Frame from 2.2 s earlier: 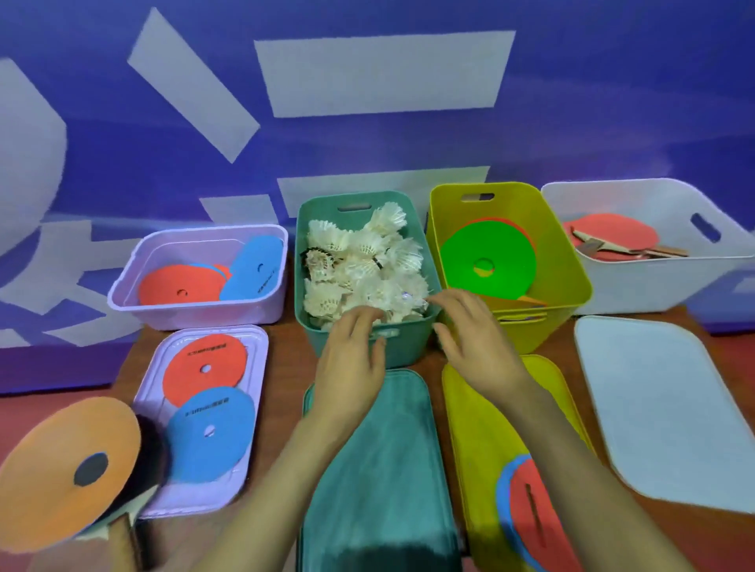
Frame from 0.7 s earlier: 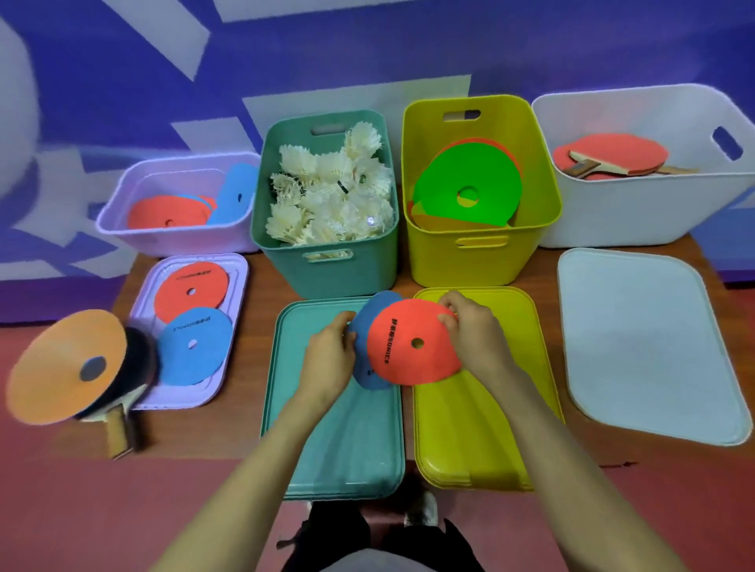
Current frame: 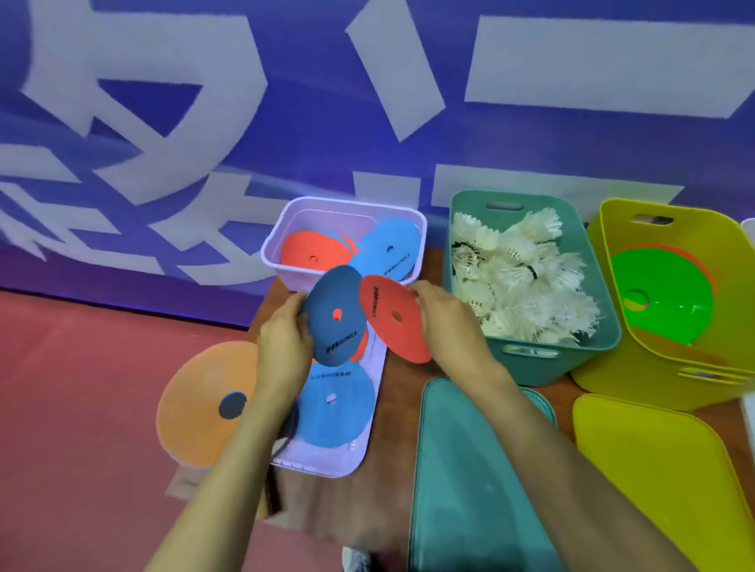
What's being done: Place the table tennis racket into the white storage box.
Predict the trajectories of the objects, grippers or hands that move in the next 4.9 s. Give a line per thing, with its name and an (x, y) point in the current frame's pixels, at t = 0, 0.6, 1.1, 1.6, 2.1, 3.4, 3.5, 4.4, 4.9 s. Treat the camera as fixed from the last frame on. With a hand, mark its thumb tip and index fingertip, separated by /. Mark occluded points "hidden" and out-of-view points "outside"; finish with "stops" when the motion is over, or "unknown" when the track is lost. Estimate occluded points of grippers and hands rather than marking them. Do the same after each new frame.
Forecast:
red flat marker disc: (396, 317) (362, 234) (355, 258) (355, 258) (355, 258) hidden hidden hidden hidden
blue flat marker disc: (336, 315) (323, 243) (302, 245) stops
red flat marker disc: (357, 347) (357, 347) (357, 347) (332, 336) (328, 314) (322, 252) stops
blue flat marker disc: (332, 401) (332, 401) (332, 401) (332, 401) (356, 351) (372, 253) stops
orange saucer cone: (215, 403) (215, 403) (215, 403) (215, 403) (215, 403) (215, 403) (215, 403) (229, 400) (304, 329)
left hand: (298, 318)/(315, 298) (301, 223)/(285, 212) (317, 331)/(312, 321) (307, 332)/(293, 314) (305, 296)/(311, 289) (323, 250)/(322, 235) (324, 257)/(325, 241) (197, 391)/(185, 375) (254, 367)/(257, 362)
right hand: (422, 301)/(412, 286) (393, 214)/(402, 195) (349, 292)/(351, 282) (343, 382)/(357, 352) (363, 325)/(358, 322) (379, 237)/(386, 217) (373, 241)/(378, 223) (268, 380)/(280, 370) (345, 300)/(347, 304)

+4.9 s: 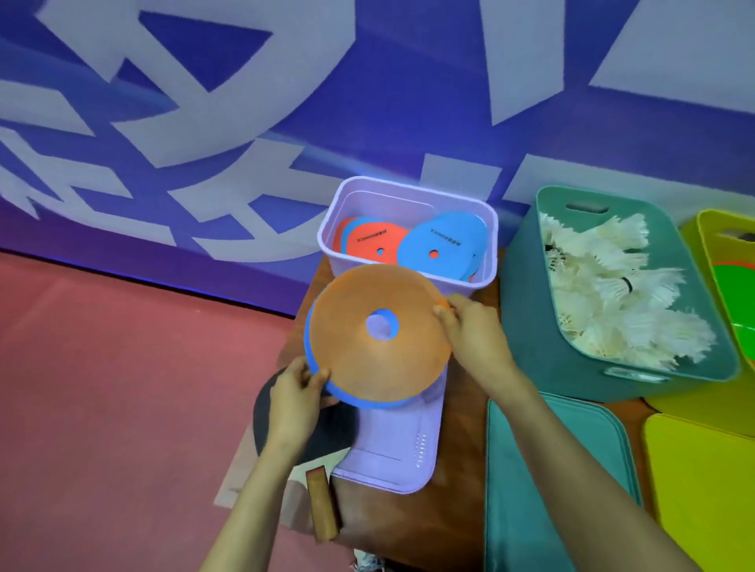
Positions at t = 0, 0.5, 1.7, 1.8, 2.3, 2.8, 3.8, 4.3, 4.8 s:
orange saucer cone: (381, 333) (633, 243) (749, 298) outside stops
blue saucer cone: (360, 399) (525, 242) outside outside outside stops
black table tennis racket: (309, 427) (309, 427) (309, 427) (309, 427) (309, 427) (309, 427) (329, 389) (532, 281) outside
left hand: (324, 371)/(329, 366) (500, 270)/(491, 244) (752, 341)/(743, 299) outside/(750, 308) (734, 330)/(729, 304) (349, 389)/(348, 363) (307, 435)/(286, 419) (490, 331)/(470, 275) outside
right hand: (438, 306)/(436, 309) (731, 266)/(752, 208) outside outside outside (414, 373)/(406, 344) (364, 444)/(365, 406) (579, 337)/(630, 291) outside

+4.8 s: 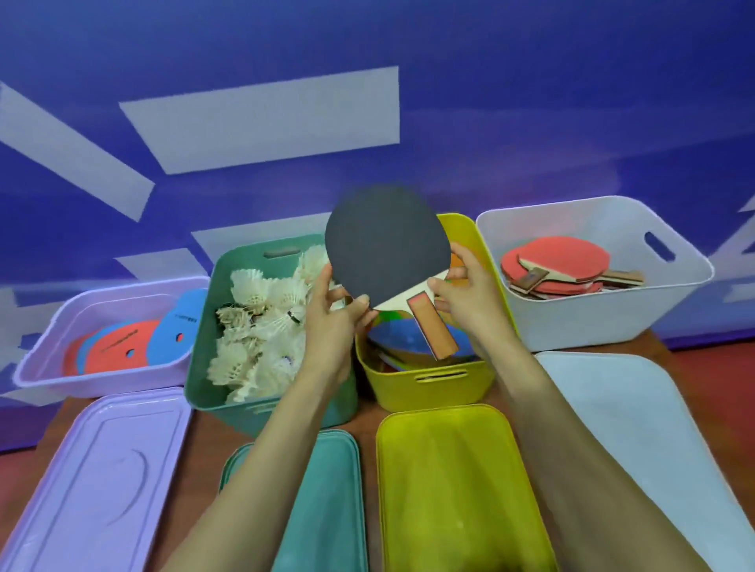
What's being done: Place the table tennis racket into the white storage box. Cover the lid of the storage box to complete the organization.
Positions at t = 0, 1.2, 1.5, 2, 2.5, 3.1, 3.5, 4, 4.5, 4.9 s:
black table tennis racket: (392, 252) (552, 253) (560, 250) (565, 254) (565, 254) (565, 254) (565, 254) (565, 254) hidden hidden
white box lid: (637, 460) (637, 460) (637, 460) (637, 460) (630, 461) (686, 450) (743, 439) outside (702, 268) (638, 241)
left hand: (364, 301)/(340, 258) (552, 267)/(544, 253) (558, 264)/(554, 247) (573, 351)/(573, 328) (560, 468)/(542, 444) (616, 435)/(591, 413) (629, 401)/(635, 397) (615, 414)/(554, 391) (588, 327)/(564, 318) (552, 261)/(518, 248)
right hand: (429, 279)/(432, 242) (614, 258)/(593, 248) (607, 259)/(597, 238) (640, 343)/(636, 311) (644, 456)/(651, 414) (693, 448)/(654, 415) outside outside outside (699, 185)/(683, 192)

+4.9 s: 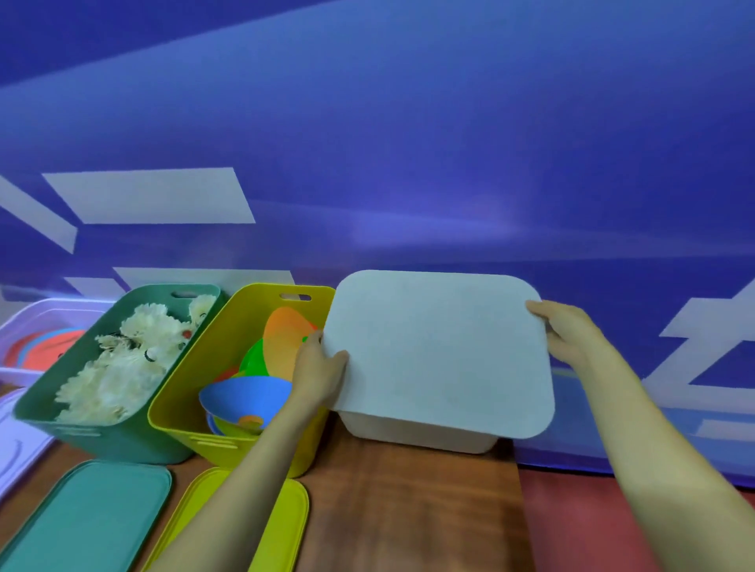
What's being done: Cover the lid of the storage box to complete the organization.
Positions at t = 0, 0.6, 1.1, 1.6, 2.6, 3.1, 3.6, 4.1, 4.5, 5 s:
yellow box lid: (236, 525) (236, 525) (236, 525) (236, 525) (236, 525) (236, 525) (236, 525) (236, 525) (236, 525) outside
left hand: (345, 353)/(328, 334) (354, 346)/(340, 339) (365, 355)/(345, 332) (361, 337)/(349, 317) (368, 334)/(363, 321) (413, 329)/(398, 305) (325, 365)/(329, 354) (190, 435)/(194, 437) (186, 450)/(194, 437) outside
right hand: (526, 306)/(519, 309) (506, 318)/(510, 320) (510, 318)/(510, 318) (517, 313)/(531, 316) (508, 309)/(523, 295) (451, 330)/(469, 304) (373, 358)/(370, 343) (237, 444)/(252, 436) (227, 461)/(243, 433) outside/(243, 566)

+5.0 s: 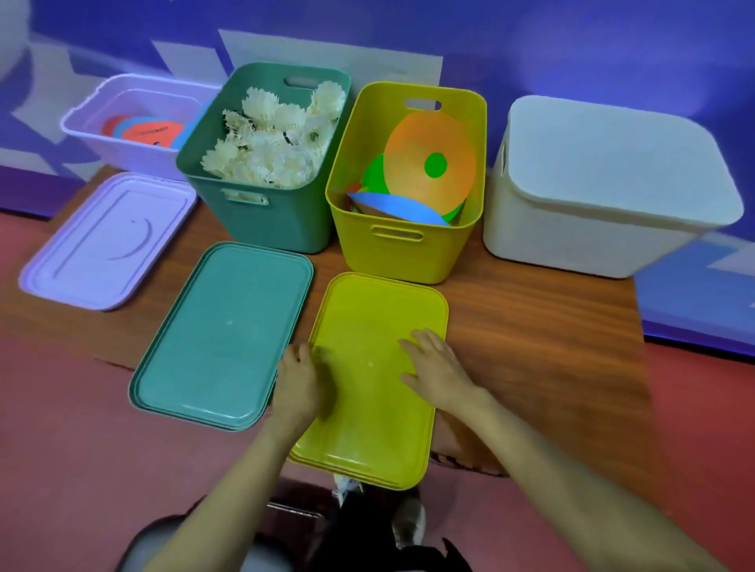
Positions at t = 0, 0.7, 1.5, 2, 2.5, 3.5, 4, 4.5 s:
yellow box lid: (373, 377) (409, 367) (416, 236) (405, 152) (416, 161) (409, 176) (410, 173) (414, 165)
left hand: (307, 378)/(304, 354) (332, 367)/(337, 351) (339, 240)/(343, 227) (321, 99)/(329, 104) (358, 109)/(349, 85) (360, 137)/(349, 136) (352, 126)/(351, 121) (397, 139)/(378, 120)
right hand: (401, 373)/(401, 335) (379, 434)/(371, 403) (452, 142)/(436, 107) (459, 111)/(491, 76) (465, 127)/(486, 119) (454, 148)/(481, 131) (434, 140)/(448, 121) (425, 141)/(446, 119)

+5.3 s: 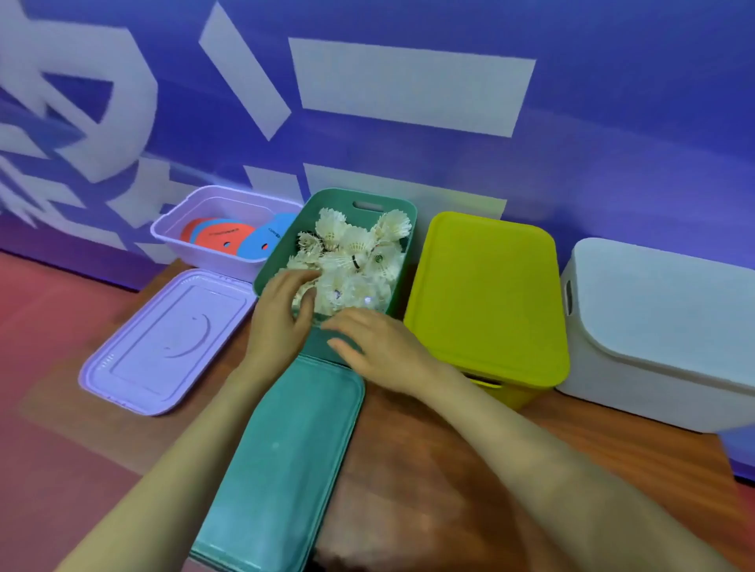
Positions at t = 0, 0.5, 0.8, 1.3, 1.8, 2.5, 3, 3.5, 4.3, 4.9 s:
green box lid: (278, 460) (277, 459) (278, 459) (277, 416) (260, 353) (247, 273) (317, 252) (338, 257) (338, 250) (336, 266)
left hand: (310, 287)/(317, 274) (235, 400)/(238, 389) (228, 404)/(232, 394) (224, 379)/(223, 380) (215, 342)/(227, 345) (211, 288)/(199, 251) (275, 228)/(282, 212) (298, 238)/(293, 216) (299, 225)/(294, 203) (292, 240)/(291, 217)
right hand: (330, 340)/(322, 323) (286, 414)/(293, 380) (278, 418)/(289, 392) (275, 394)/(270, 397) (294, 358)/(299, 324) (306, 261)/(371, 233) (376, 223)/(405, 222) (382, 229)/(405, 225) (385, 221)/(402, 220) (383, 241)/(402, 239)

